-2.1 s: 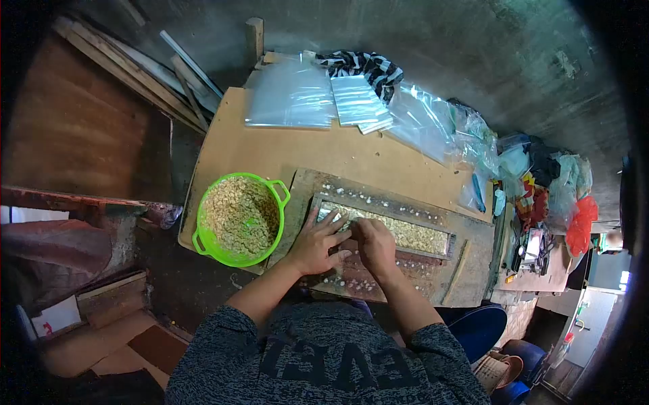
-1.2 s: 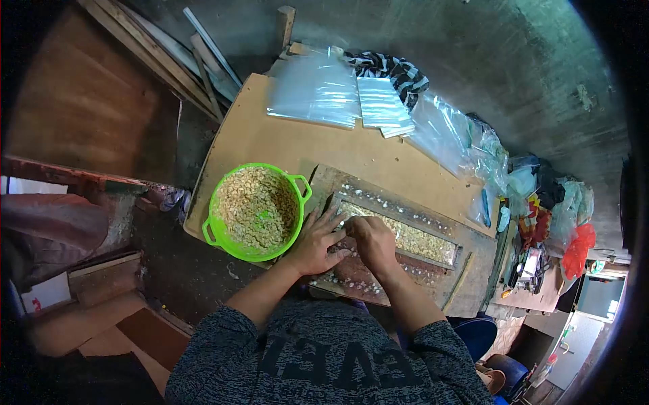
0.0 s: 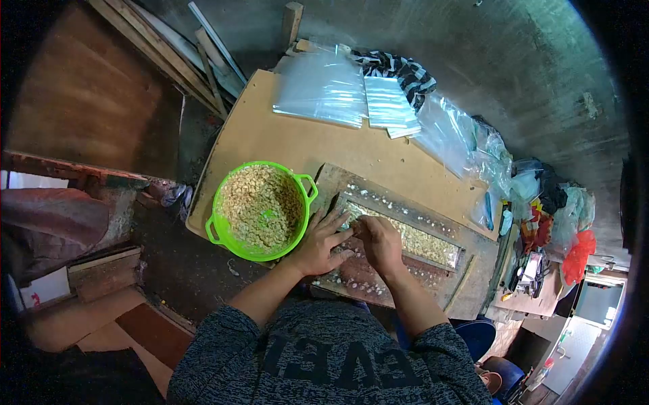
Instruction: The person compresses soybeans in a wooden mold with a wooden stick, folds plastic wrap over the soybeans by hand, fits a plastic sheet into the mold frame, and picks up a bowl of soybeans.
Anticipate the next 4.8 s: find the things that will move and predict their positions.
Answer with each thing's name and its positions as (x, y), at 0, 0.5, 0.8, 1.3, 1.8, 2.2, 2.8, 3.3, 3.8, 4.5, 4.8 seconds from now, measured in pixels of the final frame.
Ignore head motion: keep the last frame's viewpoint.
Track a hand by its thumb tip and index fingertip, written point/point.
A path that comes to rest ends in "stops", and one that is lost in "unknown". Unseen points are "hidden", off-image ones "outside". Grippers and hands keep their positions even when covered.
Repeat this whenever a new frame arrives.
wooden mold frame: (402, 237) (402, 237) (402, 237) (402, 237) (402, 237) (402, 237) (402, 237) (402, 237) (401, 236) (404, 225) (406, 224)
small thin metal pick: hidden (372, 220) (411, 242) (460, 255) (464, 253) (491, 251) (492, 244) hidden hidden hidden hidden
left hand: (349, 254)/(351, 231) (349, 256)/(353, 231) (351, 261)/(354, 231) (412, 273)/(422, 243) unknown
right hand: (361, 228)/(362, 220) (376, 230)/(375, 222) (414, 247)/(415, 242) (464, 260)/(465, 255) (464, 258)/(467, 252) (492, 253)/(493, 252) (492, 249)/(494, 246) (456, 280)/(463, 274) (451, 271)/(457, 262) (450, 262)/(456, 253) (452, 261)/(457, 252)

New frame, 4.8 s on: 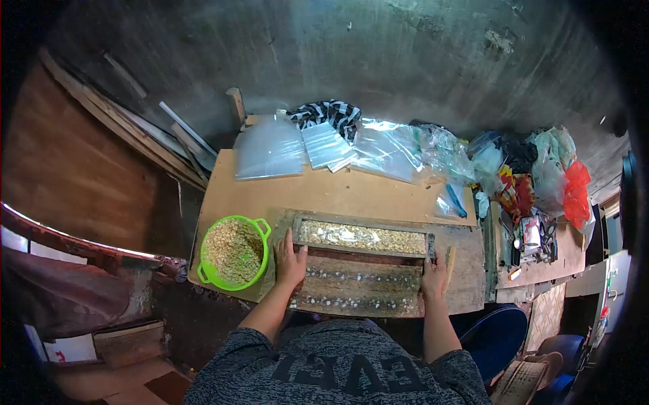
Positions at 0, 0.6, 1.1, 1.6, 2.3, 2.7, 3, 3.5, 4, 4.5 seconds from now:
wooden mold frame: (363, 239) (364, 237) (364, 236) (361, 270) (362, 263) stops
left hand: (306, 248)/(287, 227) (306, 247)/(288, 227) (305, 245)/(287, 226) (299, 280)/(282, 261) (303, 274)/(285, 252) stops
right hand: (426, 259)/(429, 249) (424, 259)/(429, 249) (428, 260)/(436, 248) (428, 289)/(434, 279) (427, 282)/(435, 270) stops

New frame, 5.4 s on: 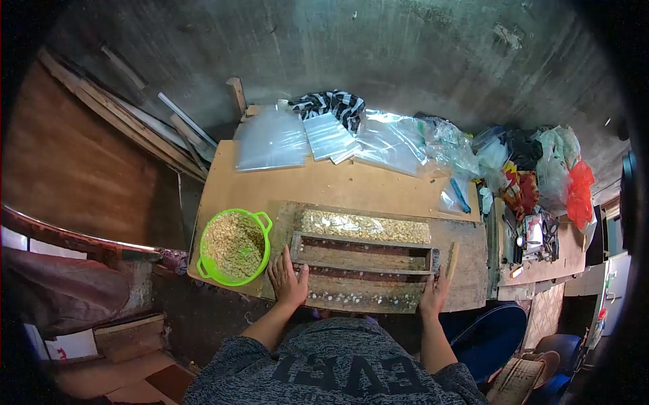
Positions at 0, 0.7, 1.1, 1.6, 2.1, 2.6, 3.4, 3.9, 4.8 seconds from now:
clear plastic sheet: hidden hidden hidden (261, 136) (247, 137) (231, 122) (355, 270) (368, 292) (385, 290)
clear plastic sheet: hidden hidden hidden hidden hidden (260, 135) (312, 176) stops
left hand: (306, 267)/(284, 246) (306, 282)/(284, 258) (294, 306)/(288, 287) (255, 326)/(252, 314) (241, 320)/(237, 308) (245, 311)/(243, 297) (354, 319)/(349, 299) (373, 316)/(373, 312) (373, 308)/(373, 302)
right hand: (430, 277)/(441, 266) (441, 264)/(452, 251) (328, 188)/(332, 173) (281, 149)/(280, 141) (268, 131)/(274, 131) (256, 89)/(254, 90) (346, 305)/(344, 297) (380, 318)/(382, 302) (407, 315)/(404, 305)

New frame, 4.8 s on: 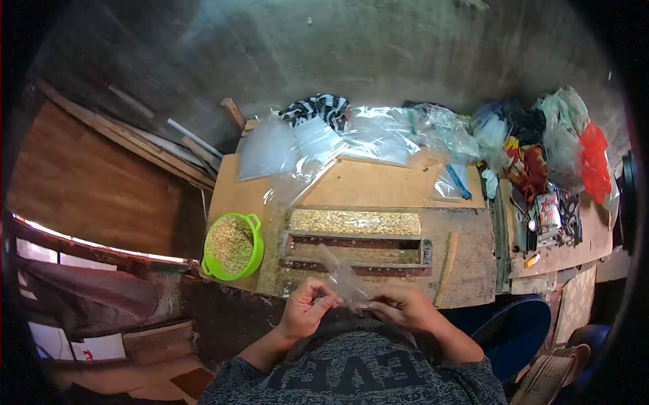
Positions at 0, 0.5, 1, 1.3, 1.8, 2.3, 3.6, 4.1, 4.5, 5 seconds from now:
clear plastic sheet: (345, 280) (331, 259) (344, 233) (351, 246) (352, 246) (352, 245) (353, 246) (350, 245) (348, 246) (337, 290)
left hand: (333, 298)/(332, 292) (284, 253)/(282, 248) (288, 266)/(286, 261) (301, 278)/(302, 268) (308, 284)/(302, 257) (308, 285)/(301, 257) (308, 285)/(301, 257) (305, 281)/(303, 260) (303, 276)/(302, 258) (291, 279)/(291, 274)
right hand: (371, 308)/(368, 297) (386, 273)/(391, 260) (417, 278)/(415, 270) (405, 285)/(405, 275) (390, 283)/(405, 260) (406, 263)/(424, 245) (441, 243)/(455, 232) (389, 285)/(390, 268) (390, 279)/(390, 271) (400, 291)/(398, 288)

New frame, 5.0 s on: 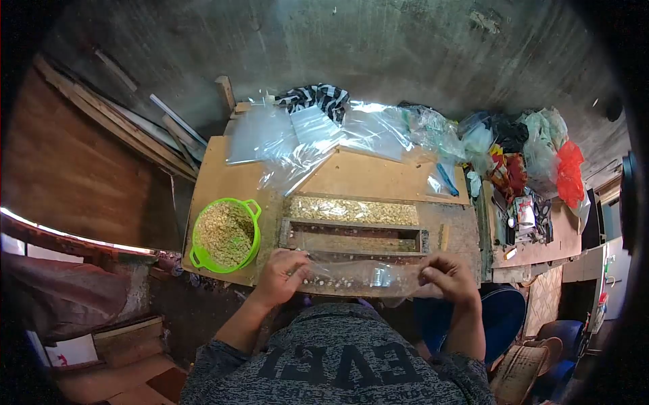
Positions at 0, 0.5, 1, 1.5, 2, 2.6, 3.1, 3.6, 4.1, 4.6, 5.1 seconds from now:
clear plastic sheet: (361, 276) (354, 246) stops
left hand: (307, 268)/(306, 263) (309, 222)/(304, 226) (311, 269)/(307, 244) (321, 266)/(311, 238) (315, 272)/(308, 245) unknown
right hand: (423, 272)/(420, 270) (407, 213)/(410, 210) (411, 254)/(421, 238) (395, 271)/(407, 247) (412, 258)/(428, 241) (421, 239)/(427, 235) (441, 246)/(450, 238) (402, 259)/(411, 241) (403, 254)/(414, 238) (390, 260)/(395, 243) (381, 251)/(389, 240)

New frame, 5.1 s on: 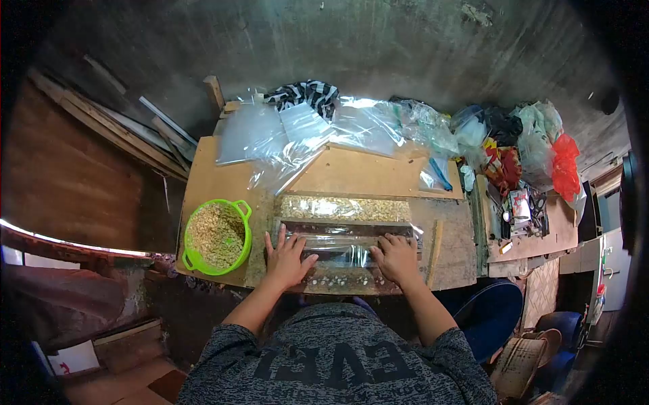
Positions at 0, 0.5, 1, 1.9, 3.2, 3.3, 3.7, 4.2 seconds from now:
left hand: (315, 257)/(303, 237) (294, 266)/(279, 240) (287, 264)/(273, 240) unknown
right hand: (374, 249)/(382, 237) (315, 254)/(321, 239) (295, 253)/(302, 241) (281, 252)/(291, 233) (283, 252)/(287, 236) (283, 252)/(288, 237) (284, 253)/(287, 236) (290, 250)/(296, 240)

